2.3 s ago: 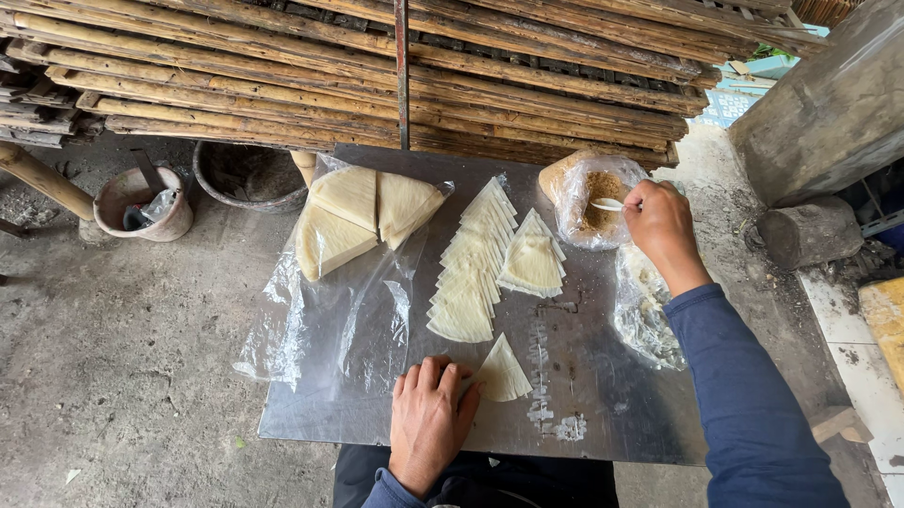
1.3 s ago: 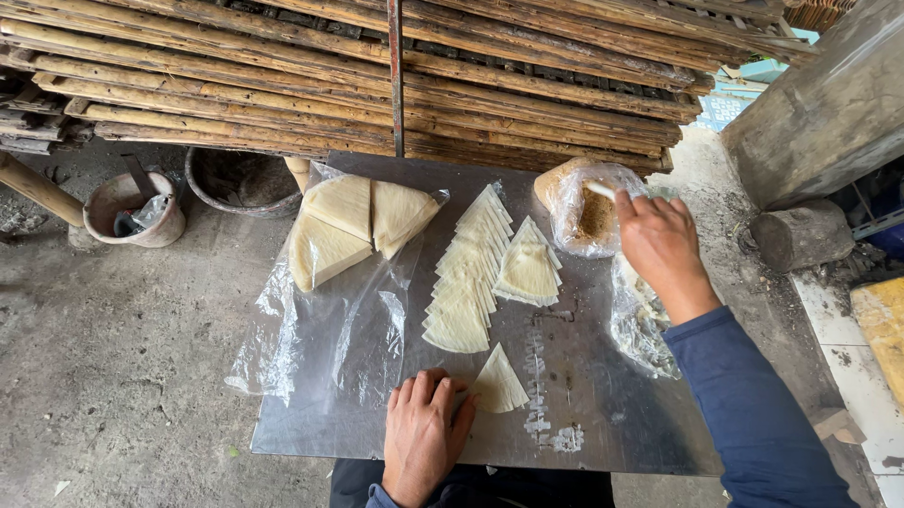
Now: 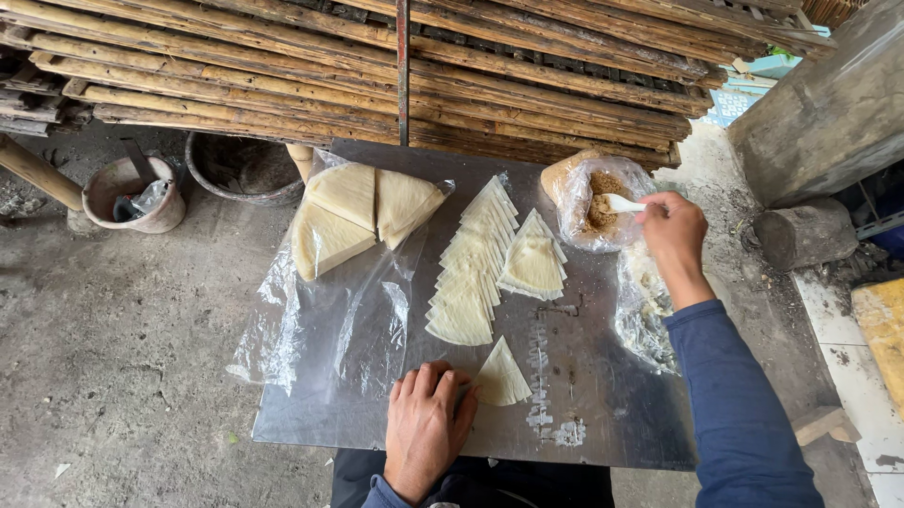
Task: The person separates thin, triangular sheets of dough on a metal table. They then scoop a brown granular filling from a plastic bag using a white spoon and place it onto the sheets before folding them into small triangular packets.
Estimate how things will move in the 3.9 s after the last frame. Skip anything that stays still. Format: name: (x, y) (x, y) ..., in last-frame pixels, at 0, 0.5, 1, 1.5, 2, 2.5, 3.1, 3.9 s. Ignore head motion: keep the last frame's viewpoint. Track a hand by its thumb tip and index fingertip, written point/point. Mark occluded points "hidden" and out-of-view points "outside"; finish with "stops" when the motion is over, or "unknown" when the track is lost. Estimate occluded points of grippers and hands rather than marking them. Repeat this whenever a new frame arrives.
white plastic spoon: (626, 205) (626, 234) (523, 370) (509, 382) (523, 376) (534, 366) (612, 217) (604, 230)
right hand: (654, 207)/(640, 205) (663, 246)/(652, 240) (557, 365)/(543, 358) (553, 381)/(542, 367) (560, 372)/(551, 361) (578, 362)/(568, 352) (637, 227)/(634, 206) (526, 396)/(523, 384)

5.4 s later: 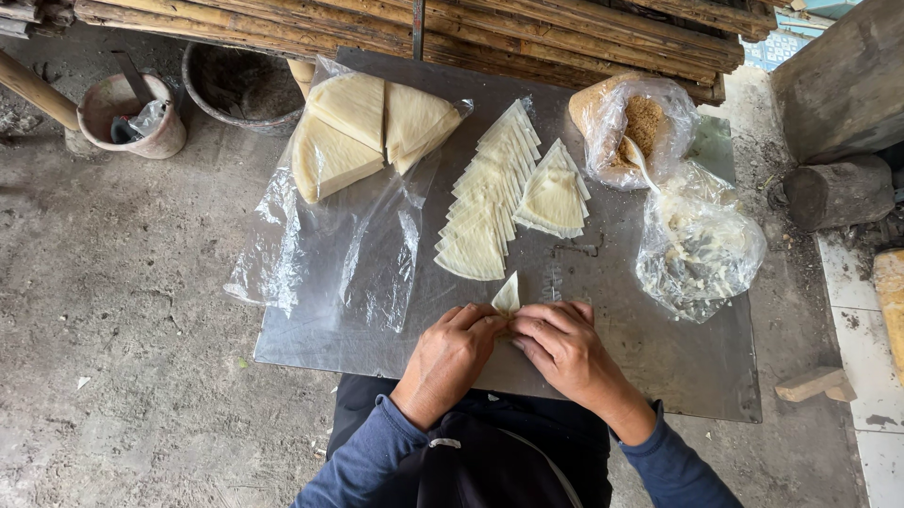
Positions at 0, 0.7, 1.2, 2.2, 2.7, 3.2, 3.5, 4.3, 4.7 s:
left hand: (491, 336)/(501, 319) (499, 351)/(501, 323) (503, 338)/(499, 327) (504, 338)/(504, 323) (505, 331)/(499, 320) (504, 327)/(498, 316) (508, 327)/(503, 311) (503, 320)/(495, 312) (508, 319)/(499, 311)

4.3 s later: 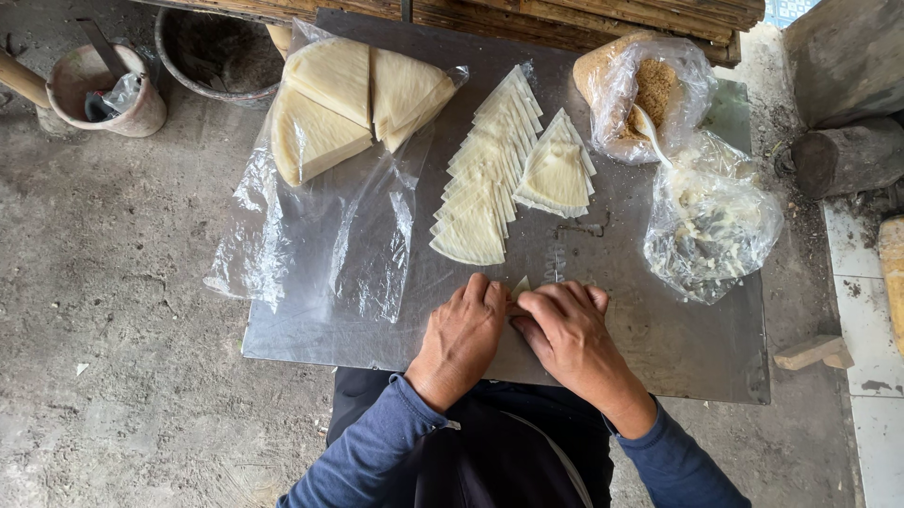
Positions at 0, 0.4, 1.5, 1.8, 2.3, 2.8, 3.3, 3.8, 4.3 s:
thin triangular dough sheet: (517, 295) (519, 295) (515, 266) (521, 265) (524, 264) (528, 435) hidden hidden hidden
thin triangular dough sheet: hidden hidden hidden hidden hidden (487, 256) (474, 247) (476, 237) (478, 245)
left hand: (500, 309)/(492, 302) (506, 308)/(496, 301) (489, 290)/(493, 265) (488, 289)/(493, 264) (491, 286)/(493, 266) (498, 297)/(499, 284) (442, 264)/(426, 241) (444, 249)/(428, 241) (456, 231)/(442, 228)
right hand: (520, 324)/(522, 302) (520, 317)/(519, 301) (505, 292)/(531, 227) (533, 283)/(531, 256) (540, 273)/(537, 260) (547, 440)/(534, 430) (535, 329)/(529, 330) (542, 432)/(527, 429) (479, 280)/(485, 241)

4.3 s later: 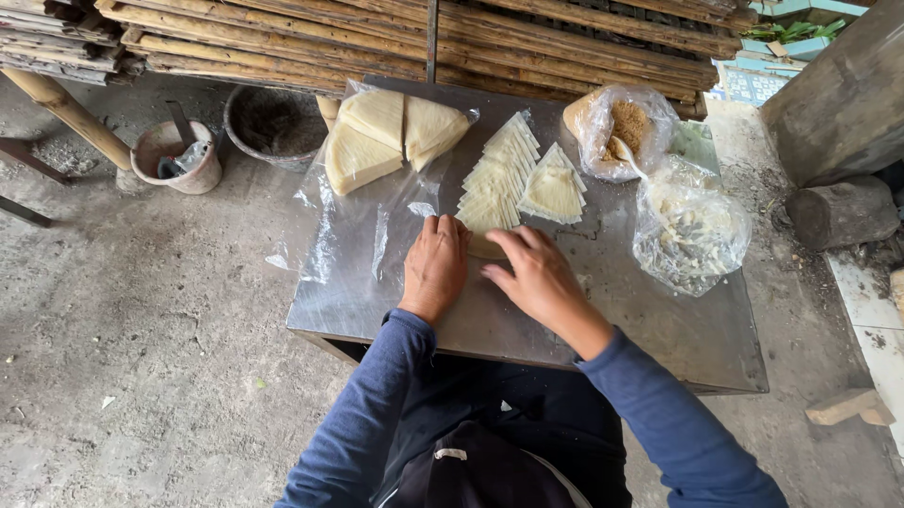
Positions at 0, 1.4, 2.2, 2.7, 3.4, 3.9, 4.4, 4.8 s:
white plastic spoon: (629, 157) (629, 157) (629, 165) (635, 161) (577, 260) (531, 288) (534, 290) (621, 216)
thin triangular dough sheet: (484, 243) (525, 275) (521, 291) (517, 290) stops
left hand: (467, 234)/(456, 232) (499, 273)/(492, 264) (494, 297)/(492, 288) stops
right hand: (485, 268)/(490, 235) (532, 311)/(529, 297) (630, 193)/(642, 169) (658, 166)/(652, 166) (611, 276)/(601, 267) (573, 313)/(563, 296) (578, 319)/(571, 302) (669, 246)/(662, 244)

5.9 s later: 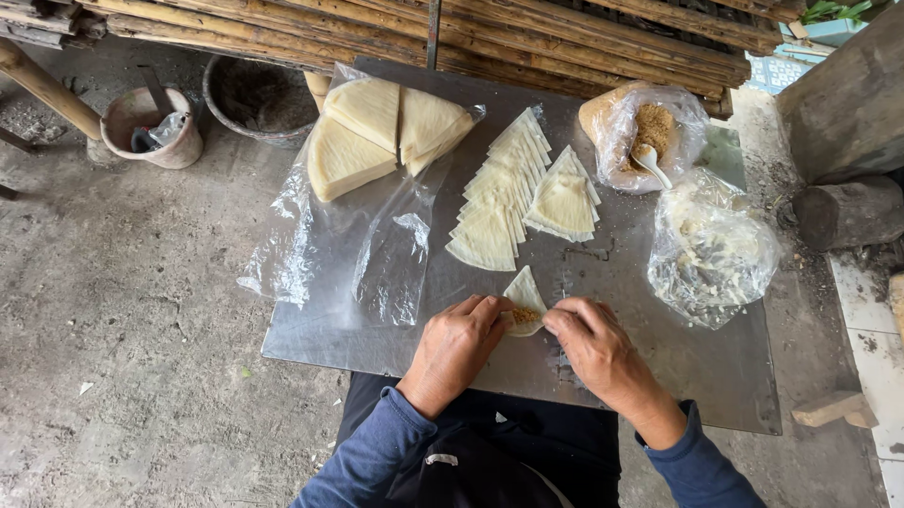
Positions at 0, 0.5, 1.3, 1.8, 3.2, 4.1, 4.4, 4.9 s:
thin triangular dough sheet: (523, 306) (518, 298) (519, 294) (522, 293) (524, 296) (522, 289) stops
right hand: (552, 331)/(547, 315) (533, 328)/(532, 313) (527, 334)/(525, 320) (526, 335)/(526, 320) (532, 318)/(531, 305) (527, 317)/(527, 308) (524, 321)/(525, 304) (524, 315)/(524, 298)

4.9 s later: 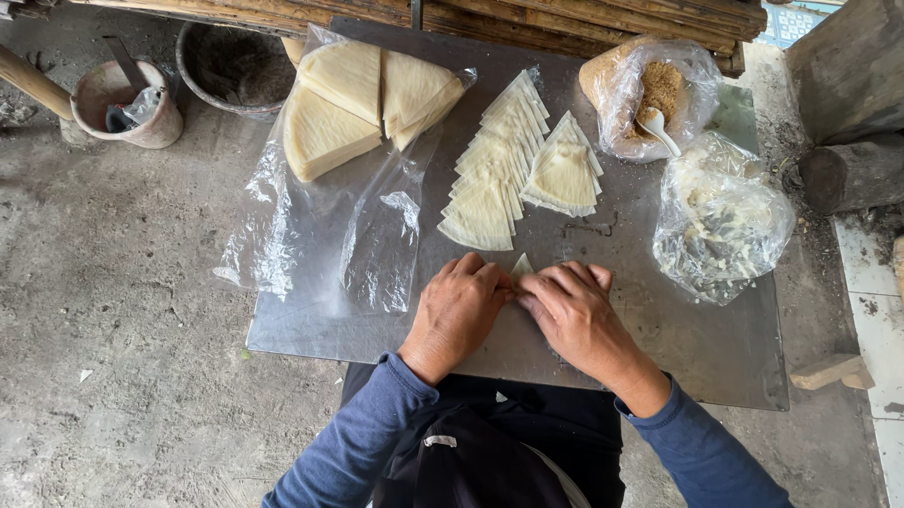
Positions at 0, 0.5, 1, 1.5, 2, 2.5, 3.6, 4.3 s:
thin triangular dough sheet: (521, 272) (519, 272) (520, 270) (520, 268) (522, 265) (525, 283) (519, 256) (527, 292)
left hand: (508, 291)/(502, 283) (510, 285)/(498, 278) (509, 286)/(497, 277) (511, 280)/(497, 273) (497, 283)/(505, 258) (499, 305)/(506, 282) (484, 282)/(488, 252) (482, 279)/(484, 253)
right hand: (521, 305)/(522, 287) (524, 297)/(524, 279) (528, 291)/(527, 277) (533, 284)/(529, 270) (533, 279)/(528, 264) (540, 308)/(534, 283) (519, 294)/(527, 226) (540, 300)/(544, 287)

